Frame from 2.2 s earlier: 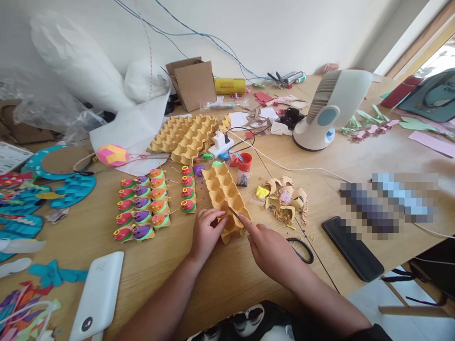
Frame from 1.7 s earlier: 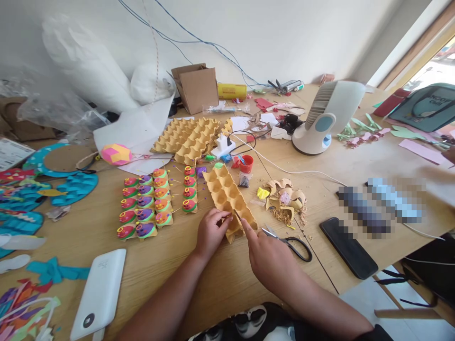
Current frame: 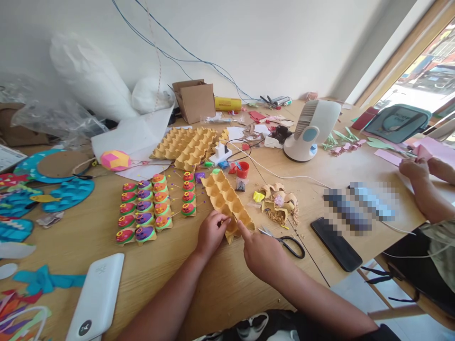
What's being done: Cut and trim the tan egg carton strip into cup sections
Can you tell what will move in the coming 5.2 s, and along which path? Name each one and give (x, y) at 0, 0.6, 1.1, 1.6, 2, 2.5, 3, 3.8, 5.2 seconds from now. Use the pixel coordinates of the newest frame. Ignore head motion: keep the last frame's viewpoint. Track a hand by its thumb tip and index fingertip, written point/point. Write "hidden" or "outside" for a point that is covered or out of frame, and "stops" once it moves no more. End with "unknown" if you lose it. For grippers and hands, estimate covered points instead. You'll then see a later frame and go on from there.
right hand: (248, 242)/(239, 220) (255, 251)/(243, 225) (255, 244)/(245, 222) (251, 241)/(242, 220) (249, 242)/(240, 219) (249, 242)/(239, 218) (250, 241)/(241, 219) (251, 240)/(242, 218) (249, 243)/(240, 220)

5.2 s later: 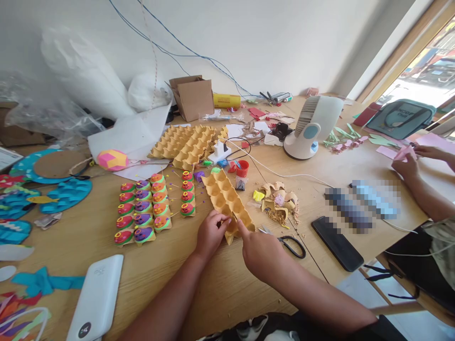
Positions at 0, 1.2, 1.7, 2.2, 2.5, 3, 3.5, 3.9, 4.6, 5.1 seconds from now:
right hand: (249, 245)/(241, 221) (256, 245)/(245, 222) (251, 241)/(242, 220) (247, 241)/(240, 219) (248, 242)/(240, 220) (248, 243)/(240, 221) (244, 237)/(237, 215) (246, 241)/(239, 219) (254, 243)/(245, 223) (251, 240)/(244, 220)

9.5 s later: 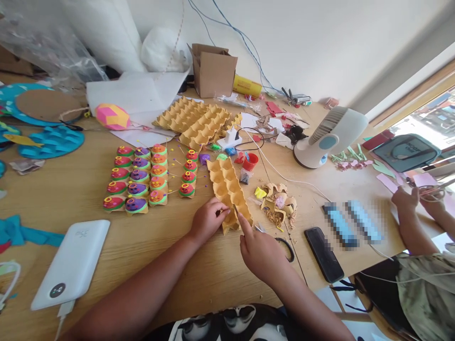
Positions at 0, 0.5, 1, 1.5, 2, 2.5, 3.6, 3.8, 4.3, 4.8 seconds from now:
utility knife: (237, 211) (235, 209) (236, 212) (236, 212) (242, 207) (244, 221) (238, 216) stops
right hand: (244, 236)/(241, 215) (243, 233)/(240, 213) (244, 234)/(241, 214) (241, 229)/(239, 209) (245, 222)/(241, 201) (250, 234)/(243, 213) (243, 231)/(241, 211) stops

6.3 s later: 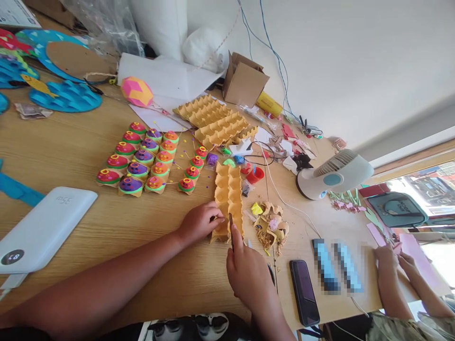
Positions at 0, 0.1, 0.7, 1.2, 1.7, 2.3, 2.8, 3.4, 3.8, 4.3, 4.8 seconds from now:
tan egg carton strip: (228, 201) (228, 200) (228, 200) (228, 200) (228, 199) (228, 200) (225, 206) stops
utility knife: (231, 228) (230, 223) (231, 230) (232, 229) (231, 224) (234, 227) (238, 213) (236, 219) (234, 221) stops
left hand: (224, 217)/(220, 220) (224, 217)/(220, 220) (223, 217)/(221, 220) (224, 218)/(221, 220) (223, 217)/(221, 220) (224, 217)/(221, 219) (220, 212)/(225, 205) (220, 209)/(224, 207) (221, 210)/(224, 209) stops
right hand: (232, 245)/(234, 222) (232, 244)/(235, 220) (233, 248)/(235, 224) (234, 246)/(235, 222) (233, 243)/(235, 220) (234, 240)/(235, 218) (241, 229)/(241, 211) (244, 239)/(240, 218) (241, 242)/(238, 221) (238, 245)/(236, 223) (239, 246)/(236, 223)

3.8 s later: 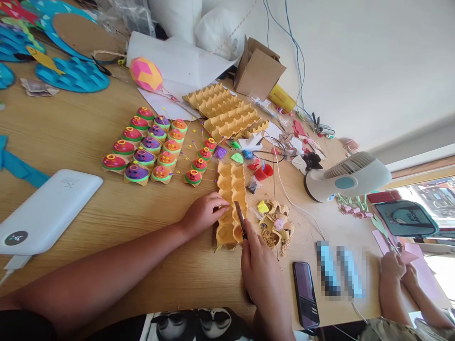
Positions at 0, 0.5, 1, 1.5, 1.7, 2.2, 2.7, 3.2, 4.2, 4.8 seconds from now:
utility knife: (241, 220) (239, 222) (238, 221) (239, 221) (239, 221) (239, 221) (239, 221) (238, 223) (233, 211) (236, 221)
right hand: (248, 241)/(245, 219) (245, 244)/(243, 221) (245, 246)/(243, 222) (246, 245)/(244, 222) (246, 245)/(243, 222) (247, 246)/(244, 223) (247, 246)/(244, 223) (242, 240)/(241, 219) (237, 241)/(238, 216) (237, 242)/(238, 217)

